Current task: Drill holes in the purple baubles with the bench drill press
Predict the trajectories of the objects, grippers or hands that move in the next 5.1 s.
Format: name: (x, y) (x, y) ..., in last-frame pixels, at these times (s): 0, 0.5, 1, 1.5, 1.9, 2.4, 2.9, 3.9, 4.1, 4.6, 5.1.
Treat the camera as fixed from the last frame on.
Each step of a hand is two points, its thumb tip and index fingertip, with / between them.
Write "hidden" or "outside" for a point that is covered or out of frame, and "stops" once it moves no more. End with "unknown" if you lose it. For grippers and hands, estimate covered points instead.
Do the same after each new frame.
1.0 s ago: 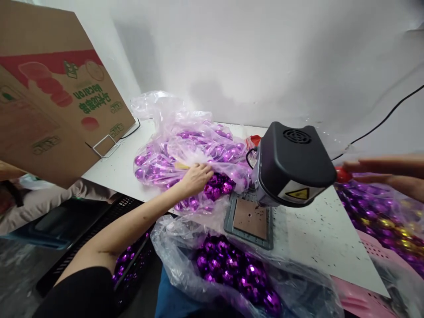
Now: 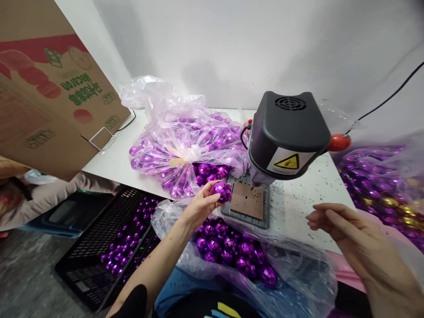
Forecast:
drill press lever with red knob: (339, 142) (339, 142) (339, 142) (339, 142) (339, 142) (339, 142) (339, 142) (339, 142) (339, 142) (339, 142) (348, 146)
purple faceted bauble: (223, 192) (224, 205) hidden hidden hidden hidden hidden hidden hidden hidden hidden
purple faceted bauble: hidden hidden hidden (208, 167) (220, 185) (237, 191) (245, 191) (250, 197) stops
left hand: (220, 193)/(223, 182) (217, 196)/(231, 202) (127, 199)/(121, 194) (209, 172)/(210, 159) (213, 181)/(220, 184) (241, 190)/(239, 183) (250, 197)/(247, 183) (256, 205)/(253, 189) (256, 201)/(252, 188) stops

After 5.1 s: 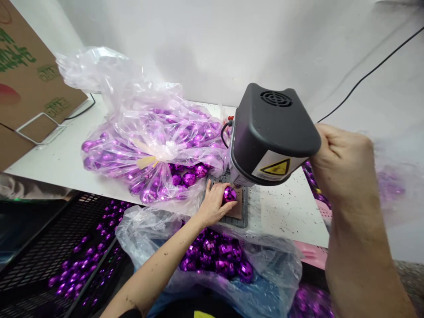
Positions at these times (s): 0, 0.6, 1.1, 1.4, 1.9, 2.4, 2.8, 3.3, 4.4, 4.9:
drill press lever with red knob: (331, 148) (299, 215) (289, 220) (281, 219) (302, 186) (329, 144) (328, 145) (327, 144) (329, 144) (321, 203)
purple faceted bauble: (230, 194) (230, 195) (230, 195) (231, 195) (210, 234) hidden hidden hidden hidden hidden
purple faceted bauble: hidden hidden hidden hidden hidden hidden (184, 169) (214, 198) (230, 194) (231, 195)
left hand: (235, 201)/(232, 188) (236, 201)/(233, 185) (235, 201)/(233, 188) (235, 201)/(233, 187) (219, 242)/(216, 217) (196, 192)/(198, 186) (191, 174)/(191, 167) (217, 197)/(215, 188) (235, 200)/(231, 187) (235, 201)/(232, 186)
right hand: (308, 129)/(318, 155) (284, 199)/(282, 195) (274, 206)/(273, 203) (273, 202)/(267, 202) unknown

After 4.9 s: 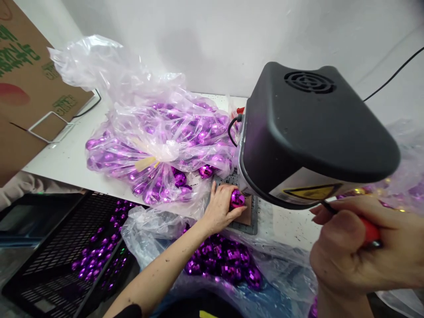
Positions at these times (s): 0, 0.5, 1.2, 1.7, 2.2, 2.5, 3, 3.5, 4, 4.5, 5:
drill press lever with red knob: (368, 233) (339, 245) (353, 235) (363, 229) (378, 148) (379, 149) (381, 149) (383, 147) (384, 147) (389, 148) (388, 148)
purple faceted bauble: (238, 199) (238, 199) (238, 198) (238, 199) (221, 247) hidden hidden hidden hidden hidden hidden
purple faceted bauble: (206, 171) (206, 171) (206, 171) (206, 171) (206, 171) (206, 171) (214, 169) (221, 202) (232, 196) (235, 198) (237, 197)
left hand: (242, 205)/(240, 189) (244, 207)/(241, 190) (243, 206)/(241, 191) (244, 206)/(240, 190) (226, 265)/(233, 241) (231, 254)/(233, 232) (223, 172)/(222, 164) (224, 205)/(226, 193) (238, 205)/(235, 187) (240, 207)/(240, 191) (244, 204)/(241, 188)
right hand: (328, 207)/(322, 205) (310, 219)/(305, 222) unknown

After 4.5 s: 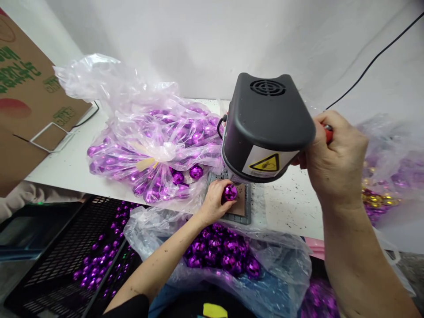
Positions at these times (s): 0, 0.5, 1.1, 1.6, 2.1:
drill press lever with red knob: (328, 133) (327, 133) (308, 209) (301, 215) (301, 218)
right hand: (304, 118)/(300, 137) (303, 119)/(300, 136) (285, 195)/(285, 193) (280, 200)/(277, 201) (279, 202)/(276, 202)

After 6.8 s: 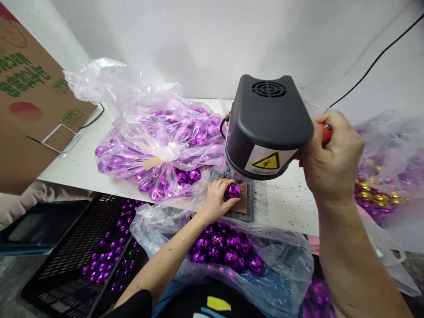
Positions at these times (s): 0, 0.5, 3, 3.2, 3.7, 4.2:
drill press lever with red knob: (325, 133) (329, 148) hidden (327, 137) stops
purple faceted bauble: (233, 192) (233, 191) (204, 239) (199, 227) hidden hidden
left hand: (238, 198)/(234, 183) (240, 197)/(236, 181) (212, 246)/(211, 225) (203, 235)/(200, 219) (193, 183)/(198, 179) (201, 184)/(203, 170)
right hand: (304, 119)/(302, 135) (307, 138)/(305, 142) (316, 121)/(296, 129) (302, 116)/(305, 132) (298, 122)/(303, 131) (301, 122)/(302, 132)

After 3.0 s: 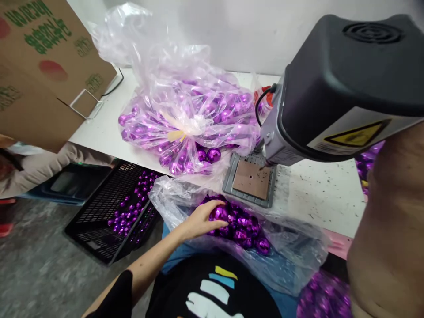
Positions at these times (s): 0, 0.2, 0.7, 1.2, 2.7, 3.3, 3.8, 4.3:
drill press lever with red knob: hidden outside outside outside outside (351, 200) (336, 205) hidden
purple faceted bauble: (219, 215) (212, 204) hidden hidden hidden hidden hidden hidden
purple faceted bauble: (213, 155) (213, 155) (214, 155) (222, 159) (254, 174) stops
left hand: (227, 222)/(227, 203) (215, 211)/(214, 197) (214, 161)/(219, 158) (227, 161)/(229, 148) (261, 182)/(260, 165) (262, 182)/(261, 164) (262, 183)/(261, 165) (261, 182)/(260, 168)
right hand: outside/(375, 104) (409, 79)/(394, 107) (390, 91)/(389, 106) (399, 90)/(388, 107) (410, 93)/(386, 111) (329, 185)/(322, 186) (313, 190)/(310, 187) unknown

